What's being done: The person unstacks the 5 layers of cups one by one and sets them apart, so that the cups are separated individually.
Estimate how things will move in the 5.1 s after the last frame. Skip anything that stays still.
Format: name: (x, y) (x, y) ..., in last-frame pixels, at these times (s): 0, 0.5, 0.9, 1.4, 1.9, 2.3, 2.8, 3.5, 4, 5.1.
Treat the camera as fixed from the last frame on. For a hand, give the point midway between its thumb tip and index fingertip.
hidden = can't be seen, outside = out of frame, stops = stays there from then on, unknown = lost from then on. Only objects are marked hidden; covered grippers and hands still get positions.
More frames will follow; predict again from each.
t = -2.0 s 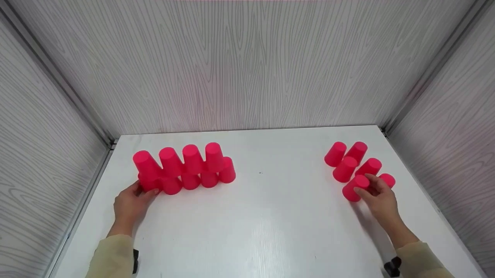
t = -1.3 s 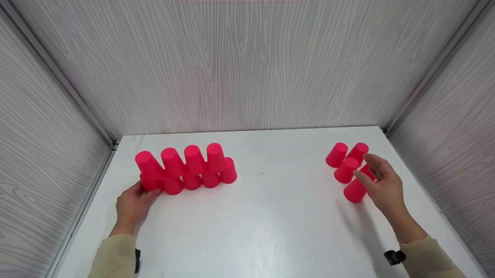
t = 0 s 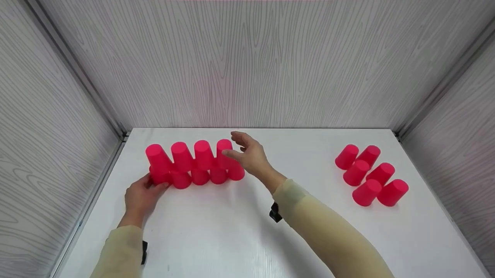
red plastic cup: (224, 153) (225, 153) (245, 144) (302, 143) (321, 154) stops
right hand: (224, 139) (219, 143) (241, 134) (299, 132) (321, 142) (323, 144) (323, 144) (300, 132) (233, 145) (199, 141)

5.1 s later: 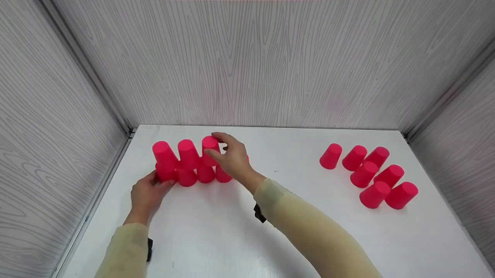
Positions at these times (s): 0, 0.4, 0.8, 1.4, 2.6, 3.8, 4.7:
red plastic cup: (210, 151) (248, 146) (297, 151) (331, 168) (340, 172) stops
right hand: (206, 139) (246, 135) (295, 141) (333, 157) (342, 162) (280, 134) (185, 139)

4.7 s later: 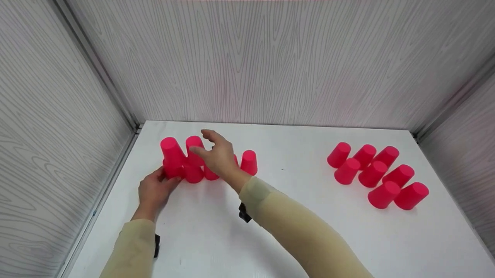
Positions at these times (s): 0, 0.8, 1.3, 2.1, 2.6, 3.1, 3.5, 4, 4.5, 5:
red plastic cup: (195, 150) (216, 145) (272, 153) (342, 179) (356, 191) stops
right hand: (194, 136) (213, 135) (272, 143) (344, 168) (358, 181) (358, 183) (358, 183) (360, 182) (345, 164) (245, 143)

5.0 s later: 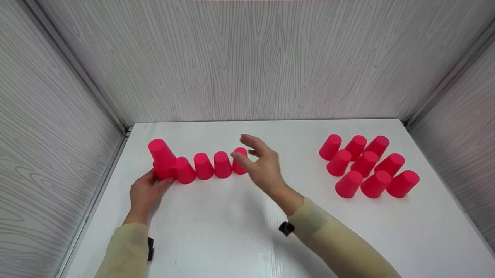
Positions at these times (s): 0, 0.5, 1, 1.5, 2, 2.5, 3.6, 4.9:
red plastic cup: (162, 154) (162, 154) (160, 153) (191, 142) (264, 128) (301, 144) (308, 148) (308, 148)
right hand: (233, 141) (167, 139) (152, 141) (185, 129) (261, 115) (300, 131) (306, 133) (236, 149)

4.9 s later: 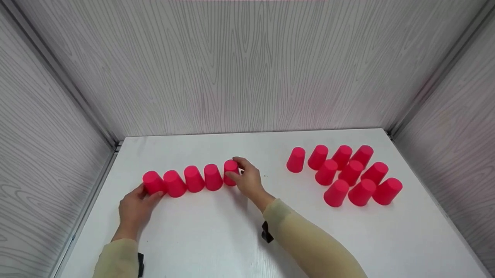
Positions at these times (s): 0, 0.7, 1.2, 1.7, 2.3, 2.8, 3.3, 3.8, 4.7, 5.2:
red plastic cup: (230, 172) (262, 169) (292, 173) (300, 176) stops
red plastic cup: (213, 177) (213, 177) (213, 177) (213, 177) (213, 177) (213, 177) (213, 177) (212, 177) (260, 178) (294, 188)
right hand: (227, 161) (260, 158) (290, 162) (299, 165) (300, 163) (292, 152) (230, 158) (206, 165) (256, 167) (292, 178)

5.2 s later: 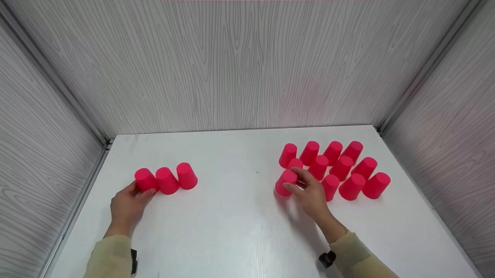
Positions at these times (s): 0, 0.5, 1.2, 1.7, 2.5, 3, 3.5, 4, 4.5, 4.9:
red plastic cup: (285, 183) (297, 190) stops
red plastic cup: (186, 175) (186, 175) (186, 175) (186, 175) (186, 175) (186, 175) (192, 174) (231, 159) (256, 156) (262, 157)
right hand: (284, 173) (296, 179) (296, 180) (300, 176) (213, 153) (181, 163) (186, 164) (227, 149) (254, 146) (261, 147)

